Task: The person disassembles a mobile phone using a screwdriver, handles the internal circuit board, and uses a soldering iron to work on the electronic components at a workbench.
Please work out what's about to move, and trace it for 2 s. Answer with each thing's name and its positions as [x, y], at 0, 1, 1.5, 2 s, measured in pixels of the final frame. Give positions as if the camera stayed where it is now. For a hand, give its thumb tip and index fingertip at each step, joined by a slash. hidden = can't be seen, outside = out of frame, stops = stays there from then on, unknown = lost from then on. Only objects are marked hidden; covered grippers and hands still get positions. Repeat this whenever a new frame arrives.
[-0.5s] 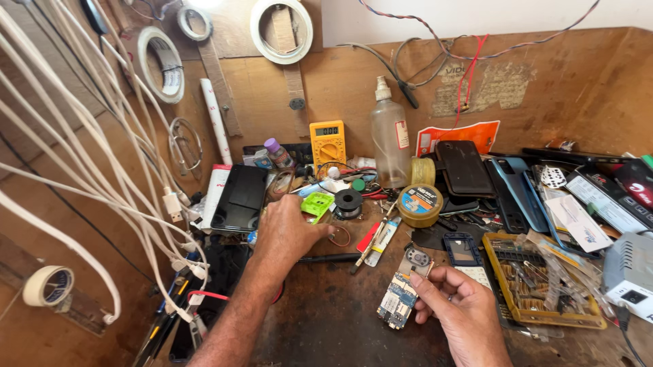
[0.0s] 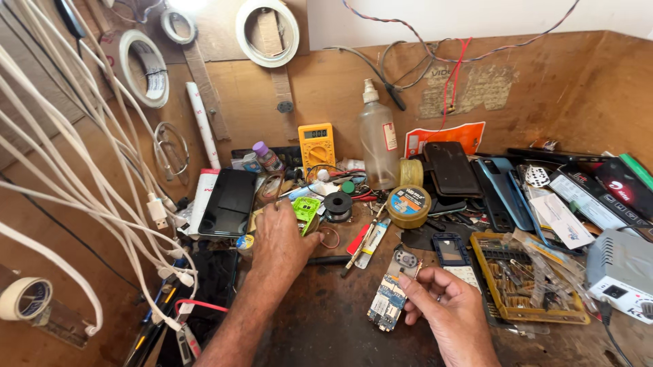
phone circuit board: [394, 290] [367, 279] [313, 238] [325, 241]
lime green phone casing: [303, 214] [290, 221] stops
left hand: [321, 236]/[287, 202] [362, 270]/[362, 267] [306, 236]/[308, 235] [317, 241]/[317, 235]
right hand: [406, 281]/[405, 283] [414, 279]/[410, 277] [374, 266]/[378, 260] [342, 227]/[347, 223]

